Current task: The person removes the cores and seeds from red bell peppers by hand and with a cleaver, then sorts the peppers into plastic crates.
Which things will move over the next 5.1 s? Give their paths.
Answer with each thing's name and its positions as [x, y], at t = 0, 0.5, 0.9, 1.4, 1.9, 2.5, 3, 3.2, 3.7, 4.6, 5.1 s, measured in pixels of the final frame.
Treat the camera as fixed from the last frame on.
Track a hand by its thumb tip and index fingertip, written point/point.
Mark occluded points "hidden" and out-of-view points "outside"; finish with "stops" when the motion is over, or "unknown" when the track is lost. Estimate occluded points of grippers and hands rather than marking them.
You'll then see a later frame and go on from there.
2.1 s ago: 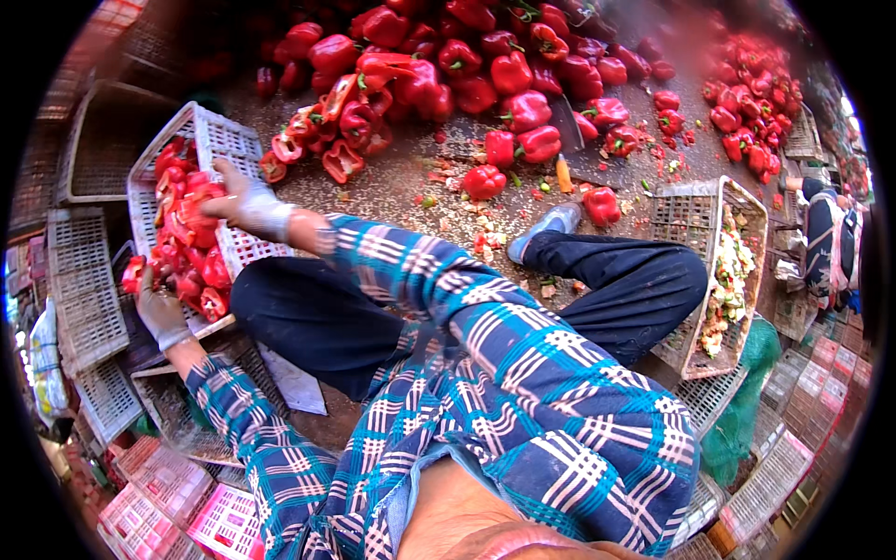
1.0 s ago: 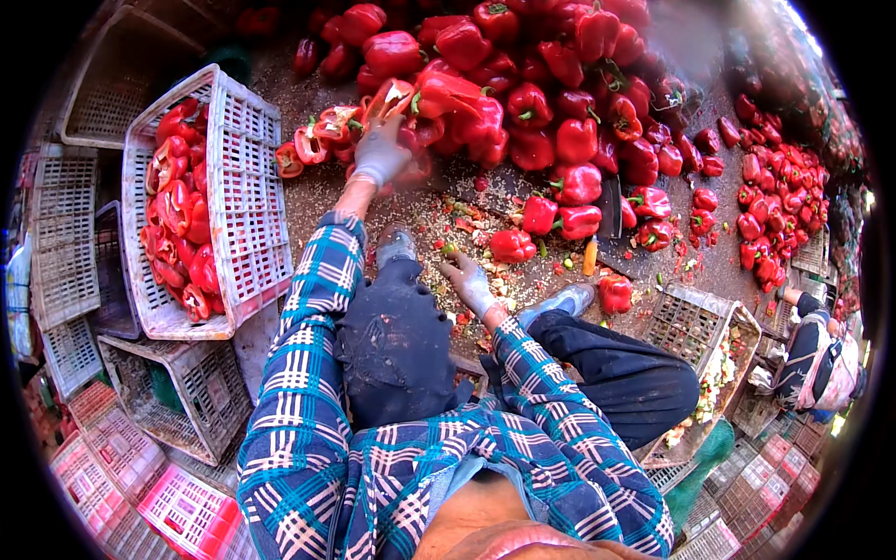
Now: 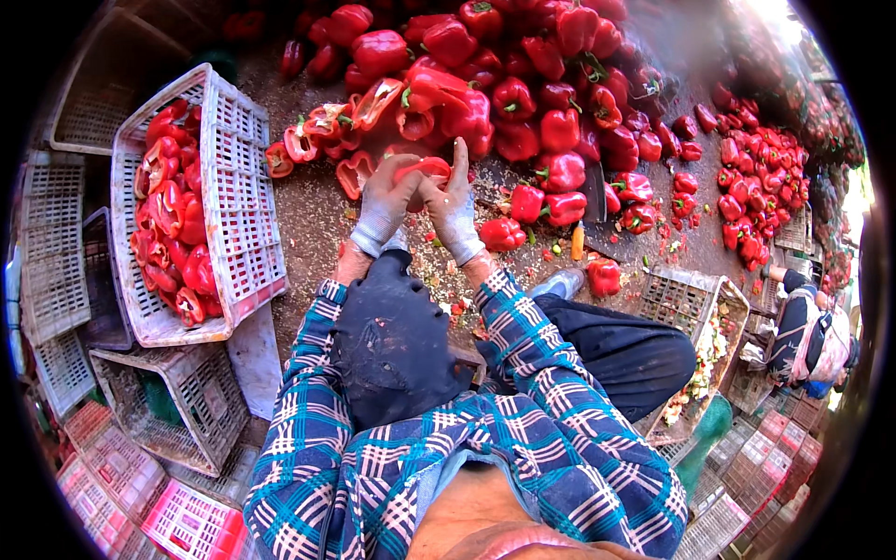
red pepper half: [424, 176] [427, 189] [427, 189] [155, 172] hidden hidden hidden hidden hidden hidden hidden
pepper core piece with stem: hidden hidden [472, 178] [432, 168] [393, 172] [413, 189] [426, 203] [422, 216] [402, 227] hidden hidden
left hand: [416, 175]/[413, 160] [415, 187]/[423, 175] [419, 194]/[423, 183] [189, 174]/[138, 180] [379, 177]/[394, 171] [398, 183]/[405, 176] [415, 211]/[416, 178] [416, 219]/[423, 178] [392, 227]/[405, 179] [334, 210]/[339, 204] [410, 200]/[401, 178]
right hand: [425, 182]/[463, 140] [441, 190]/[465, 151] [459, 184]/[490, 150] [439, 175]/[436, 145] [401, 192]/[408, 143] [424, 179]/[414, 172] [434, 195]/[427, 200] [435, 199]/[430, 211] [406, 213]/[398, 222] [159, 160]/[172, 88] [521, 213]/[530, 182]

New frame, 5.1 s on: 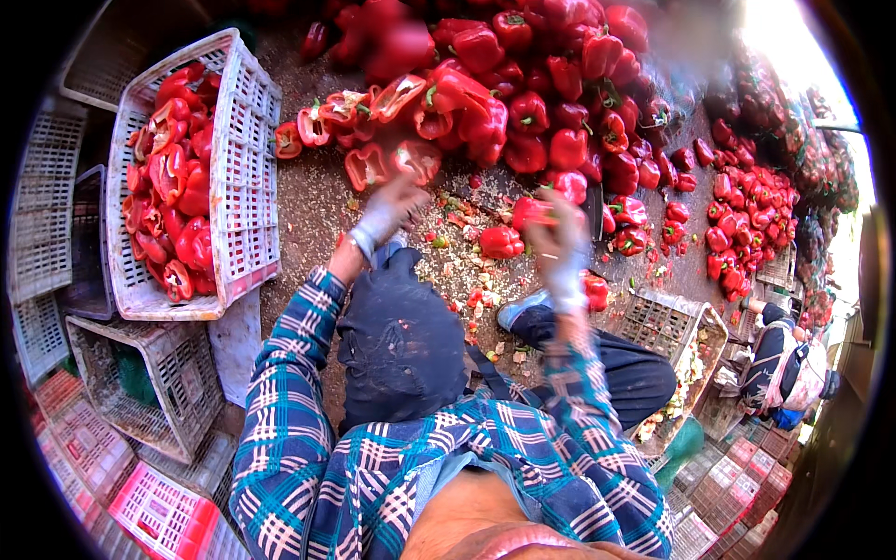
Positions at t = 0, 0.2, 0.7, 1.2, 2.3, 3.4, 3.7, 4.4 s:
red pepper half with seeds: [416, 161] [416, 161] [431, 188] [453, 219] [448, 204] [402, 214] [400, 206] hidden
hollow red pepper half: hidden hidden hidden [435, 170] [435, 170] [433, 173] [440, 178] [382, 183]
left hand: [425, 196]/[416, 174] [400, 161]/[374, 141] [423, 187]/[418, 163] [454, 214]/[465, 183] [442, 222]/[448, 191] [398, 217]/[399, 197] [398, 209]/[394, 190] [394, 202]/[399, 191]
right hand: [535, 221]/[547, 194] [711, 292]/[732, 284] [589, 248]/[600, 216] [462, 215]/[459, 191] [452, 208]/[463, 202] [446, 192]/[438, 184] [447, 197]/[446, 196] [406, 218]/[397, 209]

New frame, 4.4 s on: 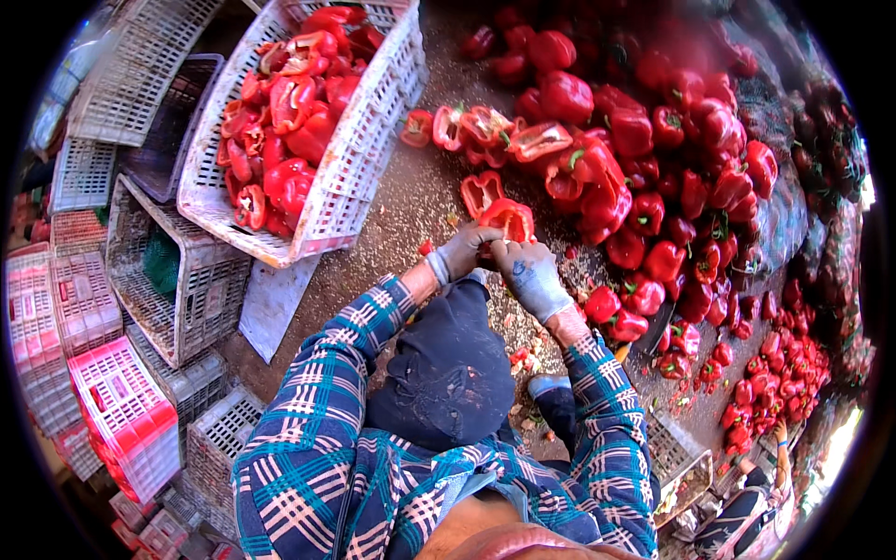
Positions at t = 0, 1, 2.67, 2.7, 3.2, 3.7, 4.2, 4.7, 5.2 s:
large red pepper half: [598, 162] [598, 162] [544, 213] [544, 213] [274, 92] hidden hidden hidden hidden
left hand: [503, 240]/[510, 232] [547, 168]/[571, 135] [559, 213]/[564, 204] [558, 213]/[564, 204] [457, 171]/[461, 162] [599, 255]/[604, 243] [598, 298]/[604, 281] [503, 196]/[503, 177] [316, 143]/[308, 131]
right hand: [506, 260]/[502, 247] [699, 474]/[710, 474] [544, 261]/[541, 265] [546, 264]/[544, 269] [721, 467]/[729, 472] [654, 429]/[659, 428] [674, 417]/[677, 408] [669, 387]/[674, 376] [501, 371]/[510, 365]

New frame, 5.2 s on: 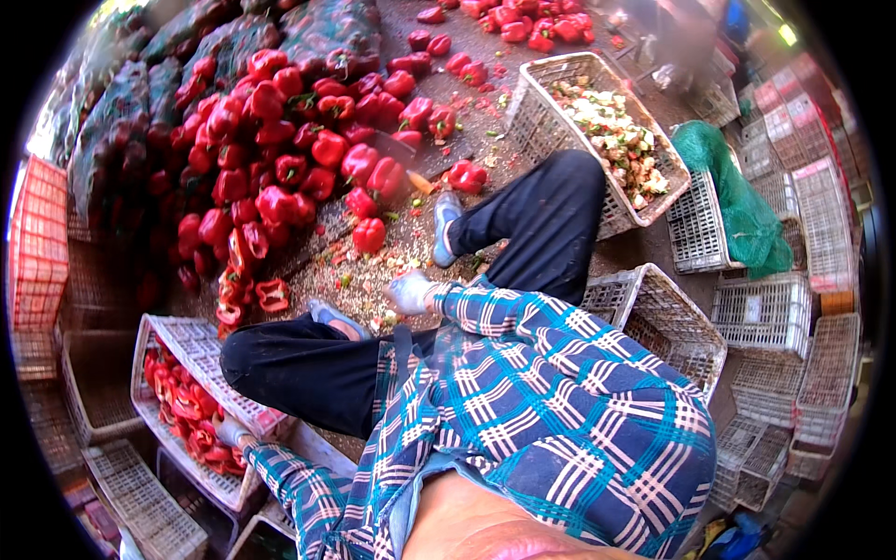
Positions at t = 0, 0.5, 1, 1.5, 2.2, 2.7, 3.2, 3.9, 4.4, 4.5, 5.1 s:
cleaver with orange handle: [399, 158] [399, 158] [399, 158] [399, 158] [399, 158] [399, 158] [399, 158] [401, 152] [397, 169] [375, 202] [345, 257]
red bell pepper: [466, 176] [466, 176] [466, 176] [411, 145] [312, 210] [318, 241] [354, 258] [347, 279] [339, 270] [342, 263] [336, 257]
left hand: [222, 408]/[216, 412] [223, 423]/[218, 426] [228, 428]/[222, 432] [173, 297]/[163, 284] [300, 214]/[302, 190] [311, 238]/[317, 233] [338, 263]/[353, 248] [320, 282]/[339, 271] [309, 276]/[325, 261] [312, 269]/[329, 254] [306, 265]/[320, 247]
right hand: [390, 306]/[394, 296] [411, 232]/[416, 211] [463, 196]/[458, 164] [402, 156]/[407, 132] [317, 228]/[319, 158] [301, 224]/[311, 198] [339, 250]/[334, 232] [418, 182]/[412, 153] [394, 180]/[391, 154] [379, 210]/[366, 185] [363, 258]/[353, 250]

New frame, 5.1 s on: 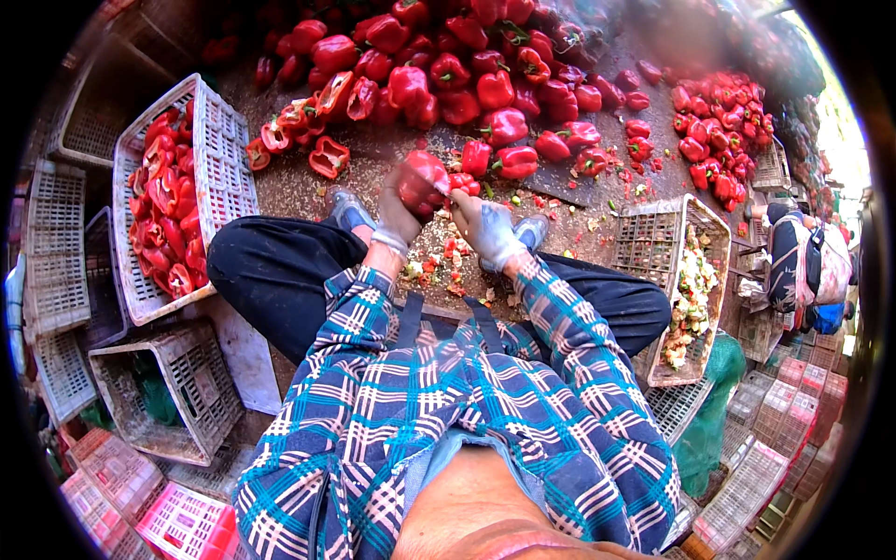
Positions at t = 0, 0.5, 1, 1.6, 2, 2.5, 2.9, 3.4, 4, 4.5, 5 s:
cleaver with orange handle: [442, 196] [405, 152] [526, 161] [474, 175] [434, 170] [516, 173] [522, 186] [477, 176] [478, 182] [476, 181] [460, 146]
red bell pepper: [423, 182] [358, 162] [357, 171] [357, 171] [357, 171] [357, 171] [357, 171] [357, 171] hidden hidden hidden
red bell pepper: [463, 185] [463, 187] [462, 189] [444, 169] [420, 179] [410, 182] [402, 184] [402, 184] hidden hidden hidden
small red bell pepper: [475, 158] [475, 158] [475, 158] [475, 158] [475, 158] [475, 158] [480, 155] [461, 165] [409, 180] stops
large red bell pepper: [407, 85] [407, 85] [407, 85] [407, 85] [407, 85] [407, 85] [407, 85] [407, 85] [407, 85] [405, 89] [404, 133]
left hand: [397, 167]/[421, 162] [349, 150]/[345, 142] [457, 198]/[457, 171] [448, 181]/[432, 161] [427, 179]/[415, 167] [430, 163]/[421, 147] [484, 164]/[470, 146] [457, 153]/[457, 150] [421, 91]/[398, 65] [423, 91]/[391, 69] [381, 114]/[394, 115]
right hand: [456, 212]/[454, 197] [421, 178]/[427, 175] [520, 183]/[516, 190] [476, 197]/[478, 184] [446, 199]/[449, 193] [505, 192]/[500, 201] [510, 208]/[507, 214] [475, 196]/[478, 187] [477, 208]/[473, 214] [473, 209]/[472, 210] [461, 179]/[462, 171]

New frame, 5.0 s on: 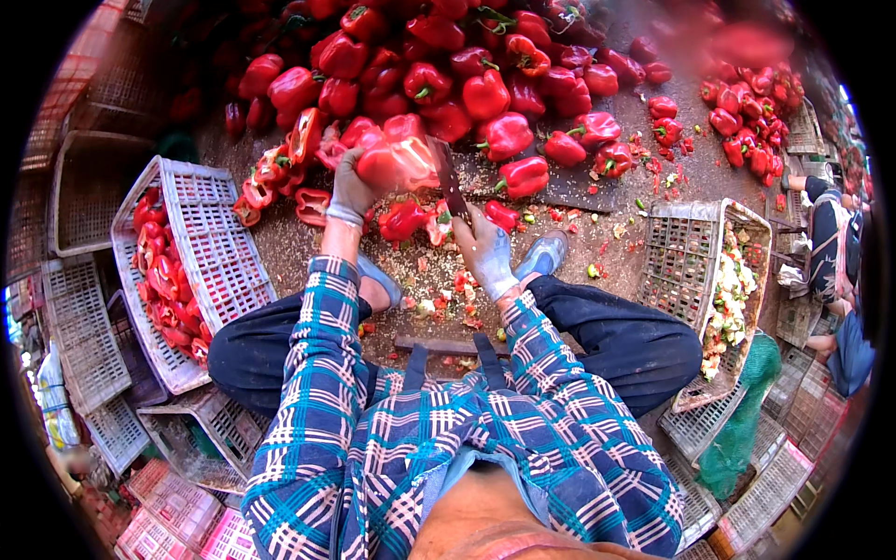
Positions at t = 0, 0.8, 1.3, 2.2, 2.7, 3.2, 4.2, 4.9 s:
cleaver with orange handle: [449, 182] [478, 197] [424, 180] [420, 183] [428, 207] [475, 200] [448, 233] [579, 211]
large red bell pepper: [392, 164] [339, 179] stops
red bell pepper: [337, 97] [351, 133] [393, 167] [399, 201] [393, 216] hidden hidden hidden
red bell pepper: [403, 127] [403, 127] [403, 127] [403, 127] [403, 127] [410, 135] [426, 182] [401, 180]
left hand: [361, 151]/[377, 147] [380, 146]/[372, 121] [374, 159]/[378, 153] [403, 193]/[391, 180] [397, 211]/[395, 198] [416, 134]/[388, 112] [413, 180]/[398, 166] [528, 189]/[515, 172]
right hand: [457, 220]/[459, 206] [477, 229]/[475, 229] [438, 215]/[439, 194] [435, 216]/[441, 208] [437, 233]/[438, 236] [471, 224]/[471, 226] [431, 216]/[428, 222] [562, 225]/[555, 231]

